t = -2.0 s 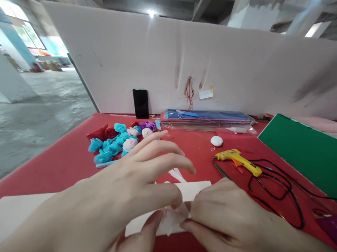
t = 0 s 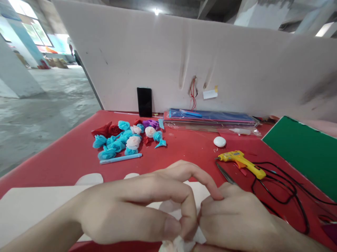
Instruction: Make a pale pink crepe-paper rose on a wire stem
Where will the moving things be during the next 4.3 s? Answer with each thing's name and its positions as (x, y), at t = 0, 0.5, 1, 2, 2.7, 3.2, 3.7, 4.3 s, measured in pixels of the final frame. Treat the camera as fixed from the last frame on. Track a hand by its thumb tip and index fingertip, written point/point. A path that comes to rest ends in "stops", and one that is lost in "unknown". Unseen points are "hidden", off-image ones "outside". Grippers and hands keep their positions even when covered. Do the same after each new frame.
pale pink crepe-paper rose on wire stem: (173, 246) (174, 245) (175, 245) (177, 249) (178, 246) (181, 246) (183, 243) outside
pale pink crepe-paper petal: (170, 209) (167, 212) (174, 207) hidden hidden (183, 225) (180, 219) (176, 232)
left hand: (192, 246)/(172, 249) outside/(167, 249) (194, 236)/(184, 237) (190, 238)/(179, 239) (181, 230)/(176, 241) (163, 231)/(190, 236) (150, 205)/(190, 207) (174, 230)/(183, 233)
right hand: (184, 243)/outside (192, 234)/(201, 248) (175, 251)/outside outside outside outside (185, 250)/outside outside

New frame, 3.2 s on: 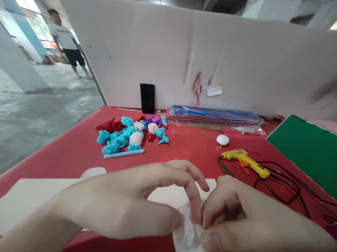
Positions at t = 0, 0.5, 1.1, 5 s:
pale pink crepe-paper rose on wire stem: (187, 239) (190, 237) (192, 246) (208, 202)
pale pink crepe-paper petal: (189, 219) (186, 214) (182, 226) (207, 178)
left hand: (168, 225)/(197, 230) (155, 198)/(197, 202) (179, 224)/(190, 227) unknown
right hand: outside (191, 244)/outside outside (213, 193)/(189, 186)

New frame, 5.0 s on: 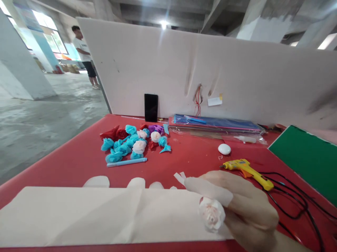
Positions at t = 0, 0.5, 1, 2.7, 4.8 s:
pale pink crepe-paper rose on wire stem: (212, 214) (199, 212) (202, 240) (201, 237) (183, 210)
pale pink crepe-paper petal: (210, 190) (204, 183) (207, 208) (203, 200) (197, 214)
right hand: (216, 205)/(193, 198) (214, 197)/(202, 201) (208, 221)/(199, 222) (221, 212)/(202, 212) (203, 212)/(197, 237)

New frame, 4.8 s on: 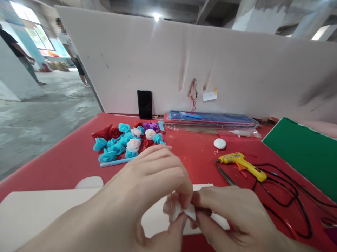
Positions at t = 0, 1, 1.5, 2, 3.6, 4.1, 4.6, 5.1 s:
pale pink crepe-paper rose on wire stem: (173, 207) (172, 220) (179, 208) (190, 191) (183, 243) (179, 227) (180, 215) (182, 228)
pale pink crepe-paper petal: (187, 211) (185, 230) (186, 203) (200, 184) (196, 221) (192, 210) (193, 207) (188, 221)
left hand: (157, 207)/(175, 222) (171, 213)/(172, 246) (170, 206)/(189, 215) (184, 193)/(200, 195) (188, 221)/(176, 229) (174, 215)/(167, 219) (166, 196)/(176, 216) (166, 192)/(181, 228)
right hand: (194, 208)/(188, 233) outside/(188, 242) (181, 213)/(193, 232) (199, 200)/(208, 217) (195, 212)/(194, 221) (194, 209)/(187, 214) (197, 208)/(194, 221) (189, 204)/(191, 226)

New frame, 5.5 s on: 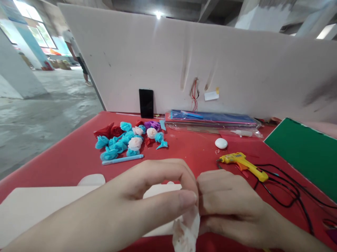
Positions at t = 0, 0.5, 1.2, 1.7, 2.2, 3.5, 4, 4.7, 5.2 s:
pale pink crepe-paper rose on wire stem: (184, 236) (185, 240) (181, 213) (185, 208) (186, 221) (207, 160) (204, 165) (195, 169) (195, 172)
pale pink crepe-paper petal: (192, 220) (191, 228) (189, 214) (179, 192) (184, 203) (197, 177) (196, 186) (191, 194) (188, 192)
left hand: (190, 201)/(188, 218) (194, 191)/(192, 216) (206, 187)/(195, 217) (172, 221)/(189, 214) (172, 231)/(182, 231) (199, 170)/(195, 172) (171, 157)/(173, 170) (187, 165)/(181, 181) (188, 171)/(180, 185)
right hand: (195, 221)/(188, 231) (194, 221)/(191, 238) (185, 228)/(194, 235) (191, 215)/(197, 225) (195, 229)/(193, 228) (208, 161)/(201, 199) (206, 168)/(203, 202) (196, 173)/(203, 210) (194, 174)/(195, 210)

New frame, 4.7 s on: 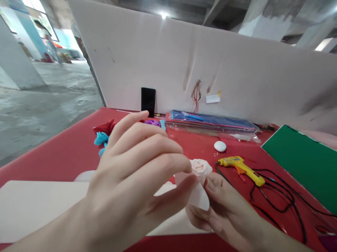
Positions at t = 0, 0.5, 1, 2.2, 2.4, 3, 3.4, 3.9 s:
pale pink crepe-paper rose on wire stem: (200, 169) (201, 171) (201, 172) (208, 169) (202, 177) (195, 187) (198, 185) (198, 184)
pale pink crepe-paper petal: (197, 193) (194, 191) (196, 196) (197, 187) (193, 196) (188, 208) (189, 207) (193, 208)
left hand: (195, 164)/(188, 180) (196, 170)/(188, 184) (194, 164)/(188, 181) (170, 169)/(196, 140) (181, 173)/(199, 142) (184, 179)/(208, 153) (178, 165)/(204, 157) (193, 182)/(209, 156)
right hand: (202, 173)/(207, 209) (199, 174)/(198, 210) (201, 179)/(195, 210) (209, 173)/(209, 215) (207, 180)/(205, 218) (203, 194)/(202, 226) (207, 191)/(201, 222) (207, 192)/(211, 227)

